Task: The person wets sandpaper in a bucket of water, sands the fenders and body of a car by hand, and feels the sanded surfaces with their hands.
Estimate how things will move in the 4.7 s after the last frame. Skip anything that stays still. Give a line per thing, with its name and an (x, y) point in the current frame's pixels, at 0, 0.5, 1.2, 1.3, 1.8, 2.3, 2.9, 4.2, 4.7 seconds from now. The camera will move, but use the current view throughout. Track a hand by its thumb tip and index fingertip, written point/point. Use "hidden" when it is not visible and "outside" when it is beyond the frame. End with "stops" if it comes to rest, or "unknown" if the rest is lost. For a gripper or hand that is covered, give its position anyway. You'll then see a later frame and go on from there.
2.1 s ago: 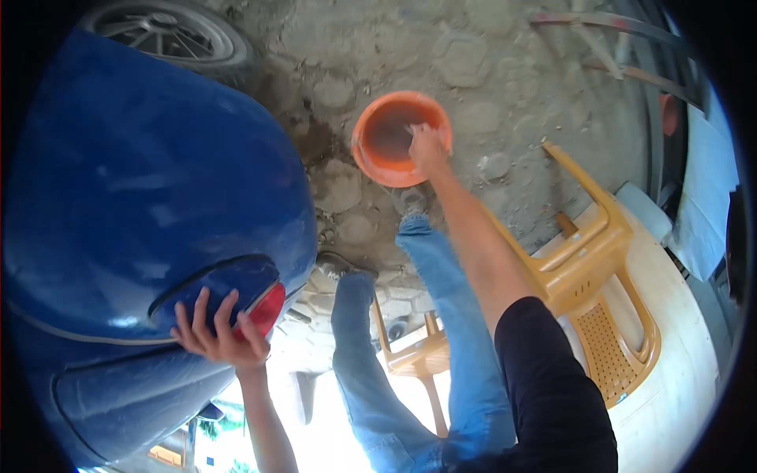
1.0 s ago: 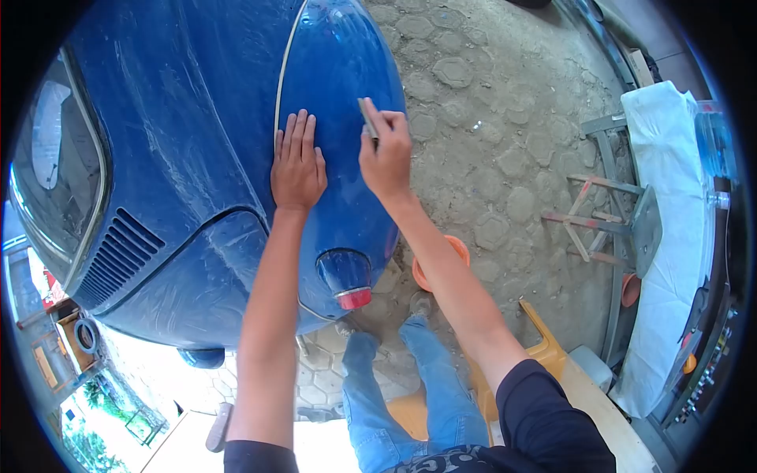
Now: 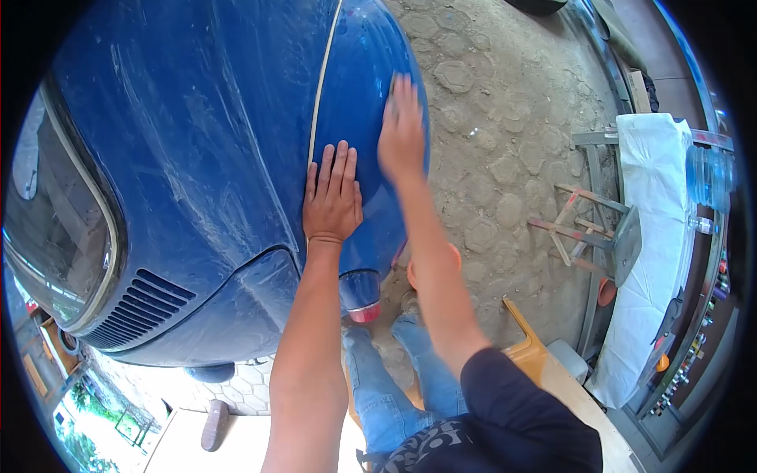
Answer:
folded gray sandpaper: (395, 88) (380, 127) (338, 53) (336, 102) (356, 72) (342, 31) (329, 124) (376, 119) (346, 61)
right hand: (389, 103)/(400, 77) (382, 128)/(382, 94) (332, 53)/(332, 24) (331, 93)/(326, 61) (363, 57)/(372, 30) (343, 27)/(353, 7) (330, 106)/(328, 71) (373, 139)/(370, 101) (324, 86)/(331, 48)

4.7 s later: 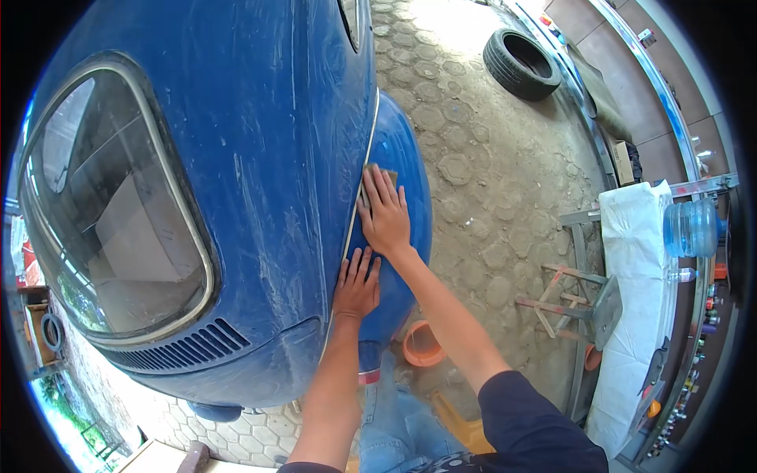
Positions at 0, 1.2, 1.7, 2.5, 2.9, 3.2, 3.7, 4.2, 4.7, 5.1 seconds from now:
folded gray sandpaper: (378, 184) hidden hidden hidden hidden hidden (385, 96) (395, 120) (391, 107) (387, 105)
left hand: (374, 279)/(378, 257) (391, 203)/(388, 184) (402, 147)/(394, 125) (395, 147)/(389, 126) (395, 146)/(388, 125) (395, 145)/(391, 125) (393, 146)/(388, 126) (393, 150)/(387, 130) (394, 149)/(391, 133) (392, 152)/(388, 140)
right hand: (361, 202)/(368, 172) (402, 133)/(406, 117) (398, 129)/(395, 115) (402, 121)/(401, 109) (399, 118)/(397, 106) (399, 108)/(396, 100) (382, 104)/(378, 94) (396, 127)/(385, 117) (398, 115)/(387, 108) (392, 115)/(380, 107)

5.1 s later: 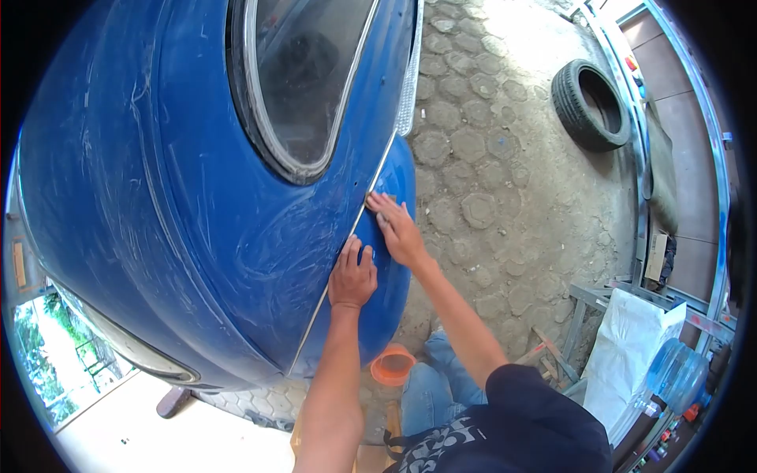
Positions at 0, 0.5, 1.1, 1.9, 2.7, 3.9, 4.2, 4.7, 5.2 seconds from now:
folded gray sandpaper: (377, 203) (386, 214) hidden hidden hidden hidden hidden (403, 313) (433, 285)
left hand: (368, 262)/(367, 247) (370, 261)/(372, 239) (371, 263)/(372, 241) (371, 263)/(372, 241) (367, 263)/(368, 240) (376, 265)/(376, 239) (395, 263)/(387, 243) (396, 318)/(390, 309) (419, 294)/(415, 287)
right hand: (378, 221)/(369, 203) (388, 239)/(387, 215) (405, 272)/(410, 251) (403, 270)/(408, 251) (413, 220)/(411, 207) (395, 258)/(388, 241) (422, 257)/(417, 262) (414, 314)/(408, 301) (447, 276)/(437, 255)

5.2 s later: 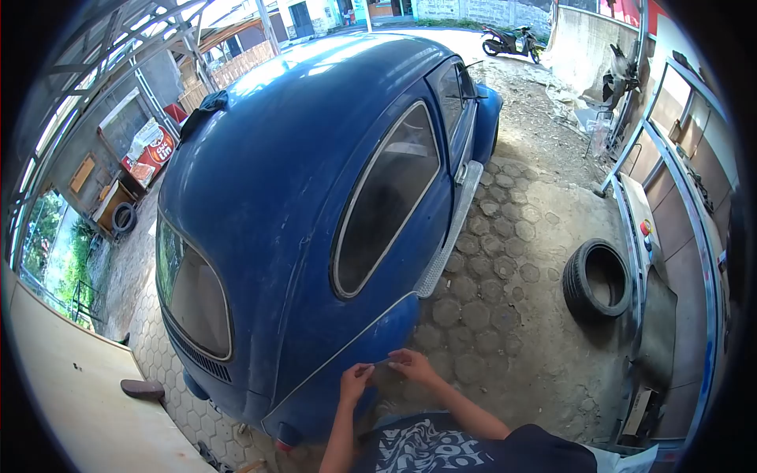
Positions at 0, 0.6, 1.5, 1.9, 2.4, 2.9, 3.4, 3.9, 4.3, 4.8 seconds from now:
folded gray sandpaper: (382, 368) (437, 347) (342, 354) (344, 390) (323, 408) (303, 406) (299, 401) (299, 404) (293, 405) (301, 402)
left hand: (373, 368)/(373, 366) (434, 354)/(431, 355) (333, 357)/(332, 355) (342, 393)/(338, 392) (329, 396)/(317, 402) (309, 397)/(299, 400) (304, 392)/(294, 398) (304, 393)/(296, 399) (298, 395)/(289, 400) (306, 394)/(297, 397)
right hand: (390, 365)/(390, 355) (449, 345)/(448, 335) (357, 328)/(349, 319) (324, 310)/(313, 308) (280, 350)/(266, 355) (277, 366)/(270, 374) (293, 372)/(289, 384) (297, 373)/(296, 383) (300, 371)/(299, 379) (304, 374)/(299, 381)

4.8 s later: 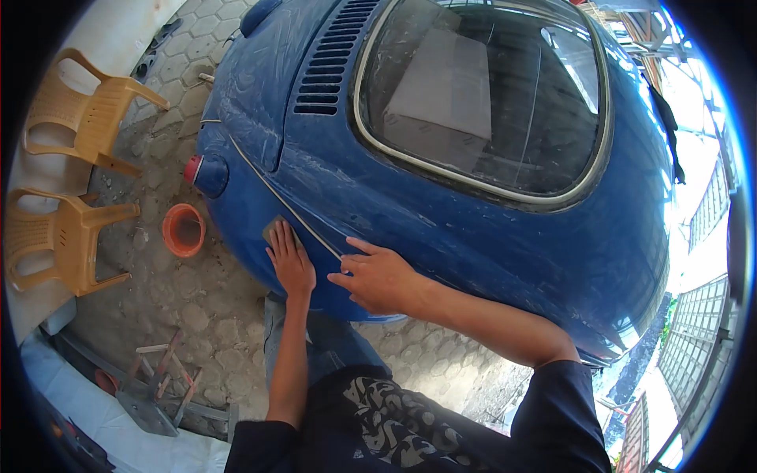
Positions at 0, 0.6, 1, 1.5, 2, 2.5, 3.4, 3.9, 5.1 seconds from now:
folded gray sandpaper: (278, 232) (265, 221) (276, 233) (278, 225) (262, 221) (254, 202) (242, 222) (221, 228) hidden
left hand: (296, 242)/(285, 221) (283, 227)/(270, 208) (289, 237)/(275, 217) (292, 230)/(278, 209) (275, 224)/(261, 206) (257, 200)/(245, 184) (244, 215)/(232, 204) (222, 220)/(218, 222) (227, 212)/(213, 215)

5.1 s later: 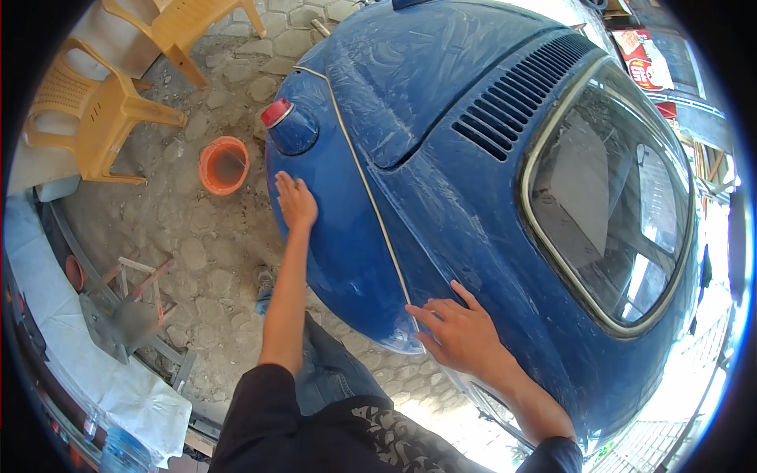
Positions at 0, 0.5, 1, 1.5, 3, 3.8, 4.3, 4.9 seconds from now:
folded gray sandpaper: hidden (316, 256) (209, 392) (162, 370) (325, 405) (354, 396) (300, 361) (232, 310)
left hand: (298, 178)/(278, 173) (304, 236)/(313, 219) (171, 356)/(208, 332) (147, 362)/(140, 306) (325, 406)/(337, 393) (353, 386)/(363, 369) (287, 343)/(308, 341) (216, 310)/(230, 295)
right hand: (422, 334)/(412, 310) (430, 326)/(422, 313) (216, 425)/(214, 403) (191, 396)/(163, 372) (377, 413)/(369, 407) (378, 418)/(387, 401) (316, 376)/(329, 362) (269, 313)/(254, 295)

